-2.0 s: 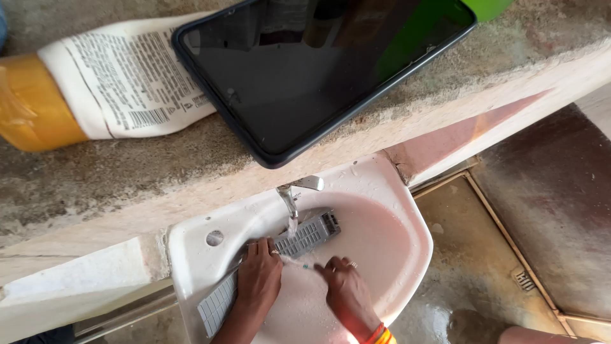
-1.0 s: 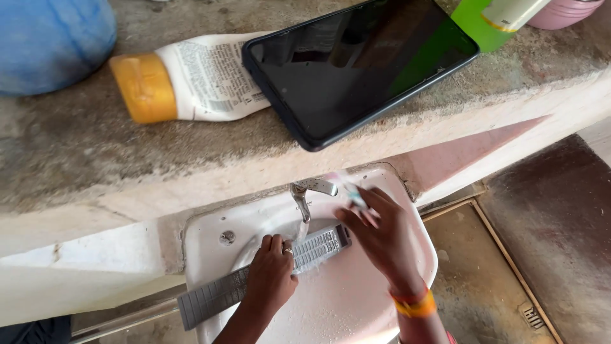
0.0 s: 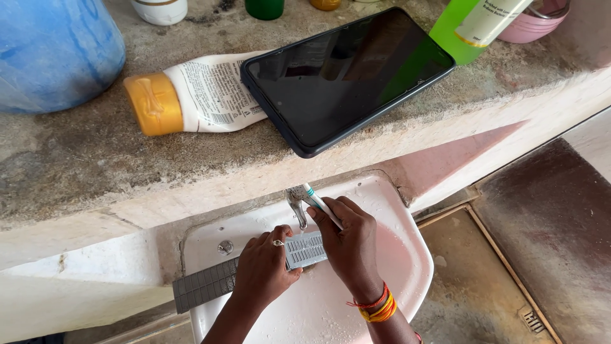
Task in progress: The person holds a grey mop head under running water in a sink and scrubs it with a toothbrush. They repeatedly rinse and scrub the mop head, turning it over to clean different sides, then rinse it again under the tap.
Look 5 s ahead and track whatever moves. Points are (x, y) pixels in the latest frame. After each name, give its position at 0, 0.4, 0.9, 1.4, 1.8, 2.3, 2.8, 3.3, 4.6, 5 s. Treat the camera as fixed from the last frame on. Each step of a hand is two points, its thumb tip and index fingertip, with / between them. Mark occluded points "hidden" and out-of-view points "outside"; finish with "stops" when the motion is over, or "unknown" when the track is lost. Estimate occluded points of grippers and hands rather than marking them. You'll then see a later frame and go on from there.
grey hinged plastic mop head: (263, 266) (265, 265) (269, 258) (275, 252) (277, 249) (276, 247) (268, 245) stops
white and teal toothbrush: (320, 204) (357, 234) (311, 258) (317, 260) (319, 260) (314, 254) (309, 258) (308, 273) (316, 252) (317, 271)
left hand: (300, 274)/(289, 235) (301, 274)/(288, 242) (305, 268)/(291, 229) (309, 260)/(292, 217) (311, 259)/(292, 209) (307, 258)/(291, 209) (301, 256)/(291, 215) (298, 259)/(290, 218) (296, 259)/(291, 225) (294, 262)/(292, 227)
right hand: (312, 208)/(316, 202) (361, 260)/(360, 248) (327, 293)/(324, 279) (328, 293)/(324, 276) (327, 291)/(331, 281) (326, 289)/(335, 287) (320, 292)/(319, 284) (321, 304)/(320, 291) (320, 284)/(322, 276) (328, 299)/(325, 291)

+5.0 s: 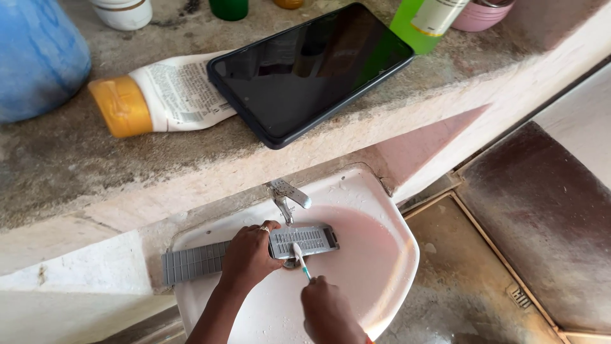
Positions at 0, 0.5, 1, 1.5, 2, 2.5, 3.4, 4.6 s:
grey hinged plastic mop head: (253, 250) (253, 250) (249, 251) (253, 251) (253, 255) (257, 250) (244, 287) (239, 282)
white and teal toothbrush: (305, 269) (308, 261) (307, 255) (303, 260) (299, 274) (292, 267) (315, 246) (303, 264)
left hand: (280, 262)/(276, 227) (280, 260)/(277, 224) (273, 265)/(272, 227) (280, 263)/(278, 223) (284, 263)/(279, 228) (282, 264)/(280, 225) (272, 283)/(250, 246) (267, 282)/(245, 253)
right hand: (317, 296)/(314, 289) (311, 296)/(307, 289) (307, 289)/(306, 285) (317, 290)/(312, 278) (321, 301)/(314, 277) (312, 297)/(305, 284) (326, 277)/(322, 273) (322, 284)/(319, 266)

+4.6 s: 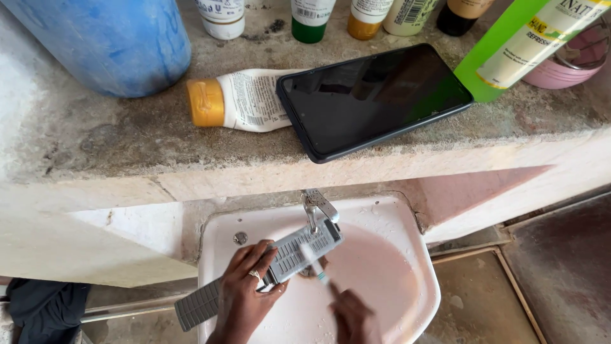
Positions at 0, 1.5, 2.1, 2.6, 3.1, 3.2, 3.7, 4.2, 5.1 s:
grey hinged plastic mop head: (261, 273) (273, 286) (275, 263) (291, 242) (280, 236) (282, 237) (271, 235) stops
white and teal toothbrush: (322, 274) (358, 246) (357, 246) (363, 257) (351, 263) (337, 263) (338, 249) (333, 246) (354, 253)
left hand: (285, 280)/(272, 248) (274, 256)/(298, 277) (274, 228)/(289, 261) (287, 245)/(288, 243) (290, 236)/(288, 237) (290, 238)/(292, 240) (277, 237)/(278, 238) (279, 236)/(280, 237) (273, 236)/(275, 236)
right hand: (336, 299)/(336, 280) (378, 268)/(369, 250) (368, 264)/(371, 258) (370, 277)/(375, 273) (368, 280)/(367, 268) (359, 272)/(357, 264) (354, 258)/(365, 257) (357, 249)/(370, 248) (374, 261)/(389, 248)

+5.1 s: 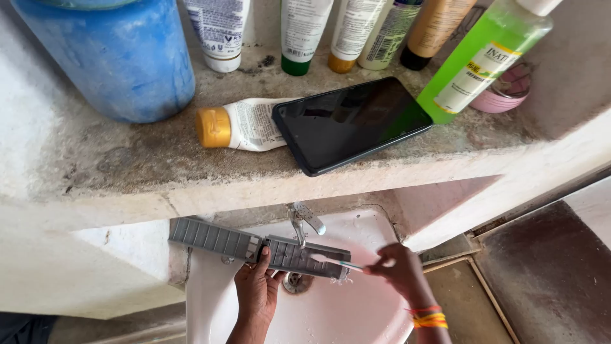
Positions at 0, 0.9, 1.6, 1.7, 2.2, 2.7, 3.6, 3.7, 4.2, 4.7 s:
grey hinged plastic mop head: (262, 249) (271, 250) (277, 249) (275, 248) (274, 242) (267, 244) (276, 246) stops
white and teal toothbrush: (343, 264) (328, 268) (319, 266) (329, 265) (322, 257) (362, 256) (339, 251) (335, 258) (327, 257) (305, 272)
left hand: (266, 250)/(267, 251) (274, 247)/(279, 249) (279, 247)/(292, 251) (279, 248)/(291, 250) (278, 242)/(287, 243) (273, 243)/(281, 243) (278, 246)/(288, 248) (279, 247)/(292, 250) (274, 250)/(288, 248) (273, 248)/(286, 252)
right hand: (362, 270)/(375, 257) (347, 275)/(361, 273) (355, 274)/(368, 267) (356, 275)/(369, 274) (357, 263)/(371, 259) (375, 260)/(391, 256) (357, 256)/(376, 251) (350, 258)/(366, 250) (344, 268)/(347, 268) (329, 304)/(322, 280)

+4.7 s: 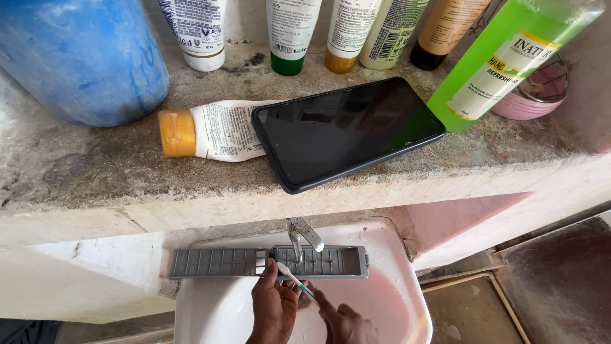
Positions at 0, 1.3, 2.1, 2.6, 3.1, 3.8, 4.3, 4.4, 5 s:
grey hinged plastic mop head: (268, 262) (281, 268) (266, 268) (263, 267) (261, 264) (256, 260) stops
white and teal toothbrush: (303, 287) (319, 286) (340, 277) (341, 282) (330, 290) (329, 288) (352, 300) (346, 294) (340, 306)
left hand: (268, 261)/(282, 265) (277, 270)/(292, 271) (264, 270)/(274, 270) (261, 267)/(270, 272) (260, 262)/(269, 268) (256, 260)/(264, 267) (256, 259)/(267, 265) (255, 259)/(266, 264) (262, 261)/(270, 266)
right hand: (327, 323)/(321, 296) (346, 304)/(331, 281) (363, 289)/(377, 295) (369, 289)/(389, 293) (364, 301)/(386, 303) (365, 303)/(386, 308) (367, 314)/(389, 325) (369, 309)/(387, 316) (359, 329)/outside

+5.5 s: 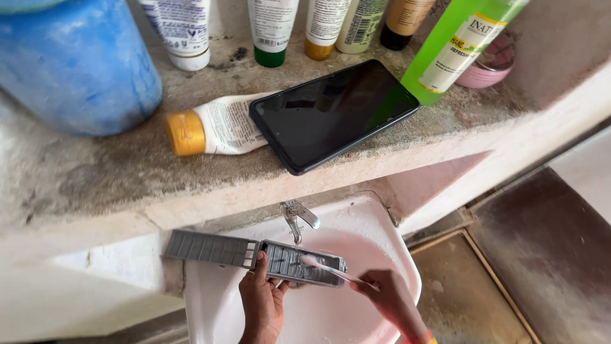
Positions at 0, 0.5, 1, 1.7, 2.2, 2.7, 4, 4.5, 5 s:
grey hinged plastic mop head: (258, 256) (265, 255) (274, 250) (272, 249) (272, 247) (271, 246) (262, 271) (246, 302) (257, 283)
white and teal toothbrush: (333, 271) (306, 251) (333, 242) (307, 242) (328, 253) (325, 256) (341, 258) (341, 269) (327, 260)
left hand: (260, 255)/(273, 257) (260, 255)/(276, 255) (271, 250)/(282, 246) (269, 250)/(284, 245) (267, 248)/(279, 243) (266, 248)/(275, 242) (265, 270)/(266, 259) (260, 297)/(258, 284) (235, 287)/(246, 275)
right hand: (349, 283)/(357, 288) (340, 252)/(357, 245) (350, 241)/(369, 238) (333, 226)/(345, 214) (349, 256)/(369, 251) (351, 263)/(363, 262) (362, 273)/(371, 279) (367, 274)/(377, 279) (344, 273)/(339, 275)

